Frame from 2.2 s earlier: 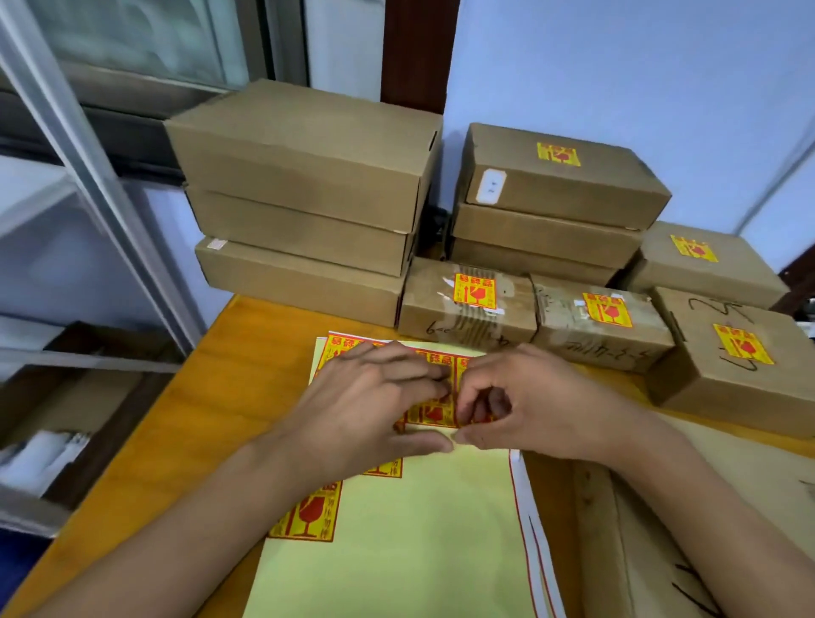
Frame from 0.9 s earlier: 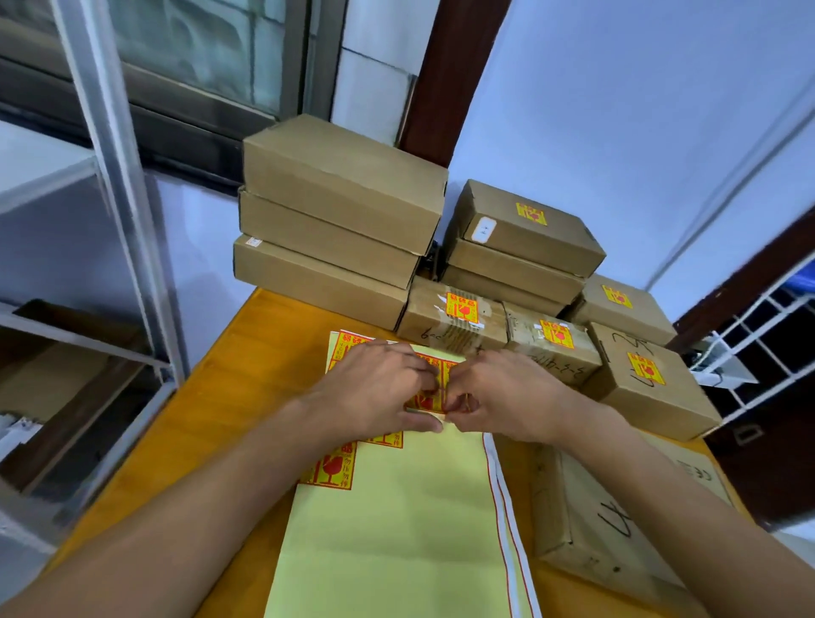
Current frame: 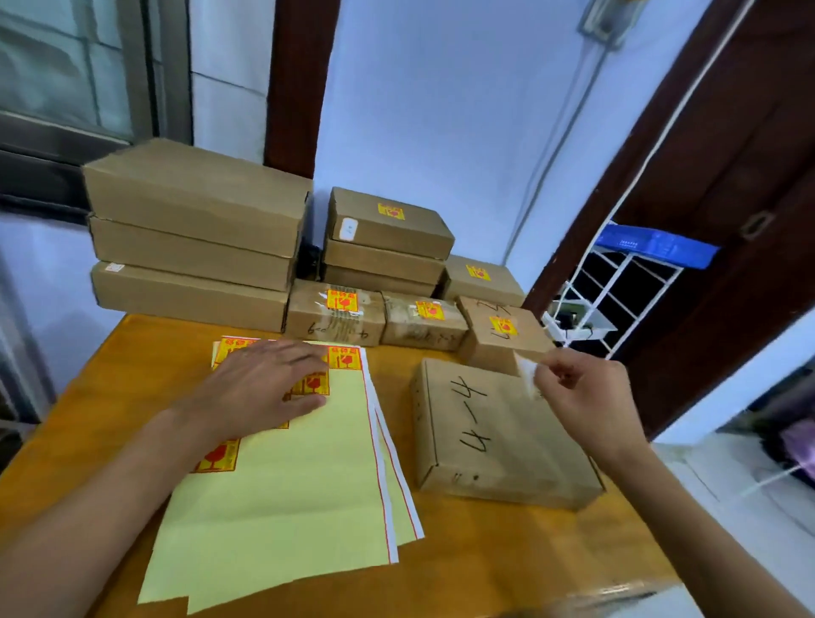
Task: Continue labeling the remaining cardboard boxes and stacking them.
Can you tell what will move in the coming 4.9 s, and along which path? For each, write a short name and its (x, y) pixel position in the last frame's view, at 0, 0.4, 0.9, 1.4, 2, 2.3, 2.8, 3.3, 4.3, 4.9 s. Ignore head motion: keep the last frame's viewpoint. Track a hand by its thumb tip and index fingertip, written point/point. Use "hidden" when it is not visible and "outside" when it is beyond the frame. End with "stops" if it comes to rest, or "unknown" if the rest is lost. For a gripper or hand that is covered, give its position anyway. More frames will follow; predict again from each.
yellow sticker backing sheet: (287, 465) (291, 456) (291, 456) (291, 456) (291, 456) (276, 465) (280, 460) (265, 469) stops
yellow and red fragile sticker: (527, 375) (501, 405) (490, 409) (498, 417) (510, 414) stops
yellow and red fragile sticker: (344, 358) (344, 358) (344, 358) (344, 358) (344, 358) (344, 358) (344, 358) (338, 363) (327, 373) (329, 374)
left hand: (329, 393)/(337, 357) (319, 400)/(328, 384) (311, 400)/(326, 383) (308, 401)/(328, 385) (305, 356)/(303, 341) (258, 377)/(264, 365) (289, 379)/(290, 356) (301, 396)/(307, 357) stops
right hand: (540, 370)/(533, 382) (521, 417)/(512, 421) (500, 415)/(495, 421) (501, 455)/(501, 406) (494, 438)/(482, 396) (291, 412)/(277, 387) (301, 391)/(293, 372) (305, 389)/(310, 367) (299, 379)/(306, 376) (306, 369)/(307, 368)

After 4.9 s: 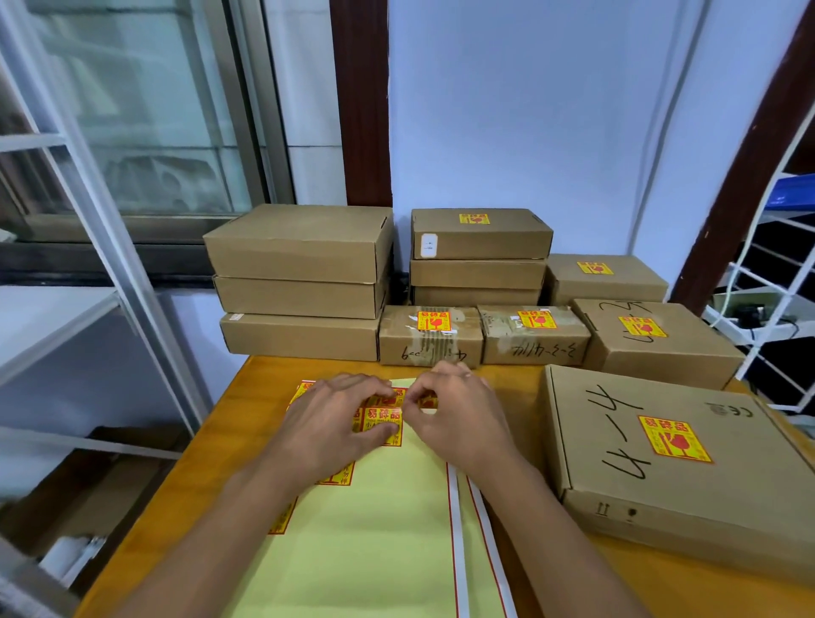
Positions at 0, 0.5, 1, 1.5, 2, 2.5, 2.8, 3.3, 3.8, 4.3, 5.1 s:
plain cardboard box: (299, 242) (299, 242) (299, 242) (299, 242) (299, 242) (299, 242) (299, 242) (299, 242) (299, 242) (309, 243) (498, 239)
yellow and red fragile sticker: (428, 400) (421, 399) (422, 397) (424, 378) (437, 352) (386, 364) (405, 361) (547, 360) (628, 443) (547, 401) outside
left hand: (398, 420)/(395, 381) (394, 416)/(394, 383) (396, 416)/(394, 382) (402, 418)/(405, 379) (399, 412)/(408, 386) (373, 364)/(396, 373) (384, 369)/(396, 386) (530, 367)/(528, 395) (568, 388)/(573, 410) (332, 286)/(316, 200) (560, 335)/(544, 210)
right hand: (401, 396)/(403, 395) (399, 395)/(398, 393) (401, 391)/(400, 397) (437, 367)/(425, 371) (459, 341)/(446, 348) (396, 361)/(391, 354) (416, 355)/(415, 375) (567, 354)/(569, 387) (652, 435)/(658, 464) (565, 388)/(561, 415) outside

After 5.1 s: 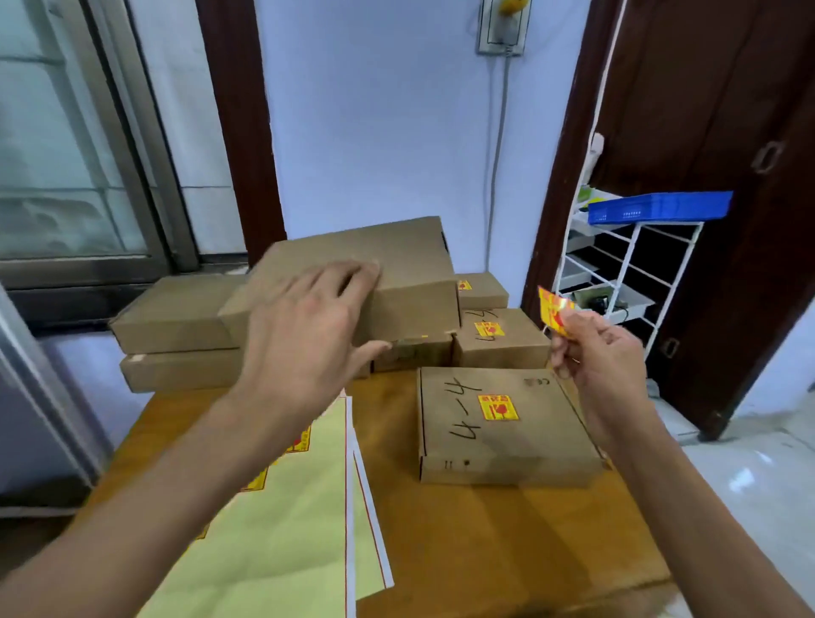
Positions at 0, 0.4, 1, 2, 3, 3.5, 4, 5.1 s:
plain cardboard box: (350, 283) (486, 383) (503, 393) (495, 390) (518, 398) (512, 419) stops
plain cardboard box: (176, 313) (176, 313) (176, 313) (176, 313) (176, 313) (176, 313) (195, 305) (534, 329)
yellow and red fragile sticker: (556, 312) (584, 336) (489, 359) (487, 369) (512, 372) (512, 372) (512, 372) hidden
left hand: (388, 348)/(369, 267) (524, 452)/(502, 397) (462, 335)/(462, 319) (491, 406)/(487, 362) (433, 365)/(442, 363) (288, 308)/(273, 261) (151, 341)/(119, 306) (455, 362)/(457, 335)
right hand: (563, 316)/(552, 332) (599, 335)/(593, 357) (495, 349)/(516, 374) (511, 393)/(488, 357) (619, 390)/(592, 380) (398, 318)/(393, 280) (236, 320)/(268, 287) (601, 379)/(626, 329)

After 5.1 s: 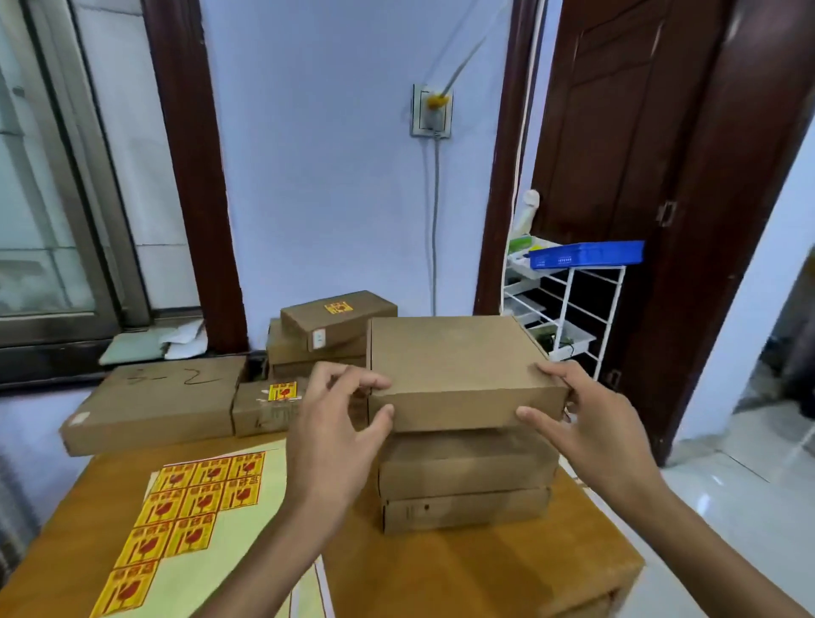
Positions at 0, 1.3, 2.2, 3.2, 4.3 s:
plain cardboard box: (463, 372) (467, 405) stops
small cardboard box with white label: (339, 319) (319, 313) stops
yellow sticker backing sheet: (210, 535) (210, 535) (203, 565) (207, 578) (216, 543)
yellow and red fragile sticker: (241, 492) (241, 492) (231, 492) (235, 495) (206, 470)
left hand: (390, 407)/(389, 382) (181, 530)/(186, 505) (192, 525)/(187, 488) (198, 533)/(186, 494) (183, 470)/(202, 488)
right hand: (517, 414)/(535, 369) (271, 357)/(277, 358) (205, 512)/(214, 502) (207, 507)/(222, 496) (219, 458)/(229, 463)

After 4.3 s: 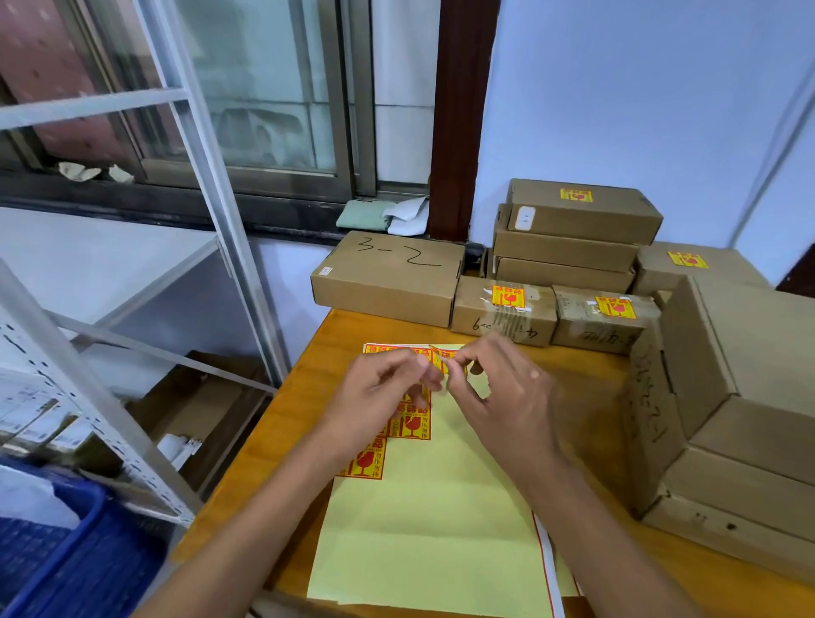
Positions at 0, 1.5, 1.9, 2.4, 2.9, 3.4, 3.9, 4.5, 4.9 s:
cardboard box marked 3-2: (388, 276) (388, 276) (388, 276) (388, 276) (388, 276) (388, 276) (388, 276) (383, 275) (357, 269)
yellow and red fragile sticker: (438, 362) (508, 296) outside outside outside outside hidden hidden hidden
left hand: (423, 357)/(435, 381) (480, 324)/(474, 338) (801, 288)/(792, 287) outside outside outside (563, 264)/(573, 241) (340, 305)/(309, 257) (310, 269)/(296, 256)
right hand: (456, 356)/(465, 365) (532, 273)/(537, 312) outside outside outside outside (684, 320)/(652, 257) (398, 302)/(433, 257) (372, 279)/(398, 255)

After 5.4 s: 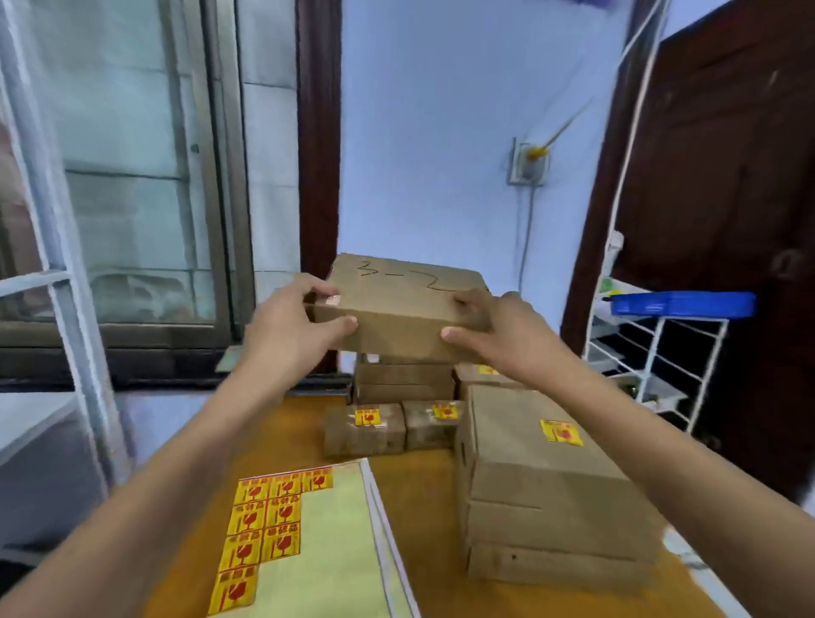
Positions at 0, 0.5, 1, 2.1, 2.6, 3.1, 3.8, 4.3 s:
cardboard box marked 3-2: (401, 306) (578, 418) (451, 404) stops
yellow sticker backing sheet: (312, 542) (312, 542) (312, 542) (296, 591) (300, 575) (298, 580) (296, 580) (282, 570)
yellow and red fragile sticker: (281, 542) (281, 542) (281, 542) (281, 542) (282, 539) (282, 539) (282, 532) (313, 464)
left hand: (357, 318)/(339, 295) (537, 448)/(515, 408) (329, 512)/(321, 498) (263, 497)/(275, 471) (263, 560)/(264, 510) (267, 566)/(259, 500) (266, 573)/(257, 497) (256, 493)/(262, 500)
right hand: (441, 331)/(453, 297) (641, 453)/(638, 403) (395, 526)/(383, 490) (264, 570)/(276, 535) (263, 550)/(274, 543) (256, 552)/(266, 539) (268, 531)/(277, 541) (322, 451)/(322, 465)

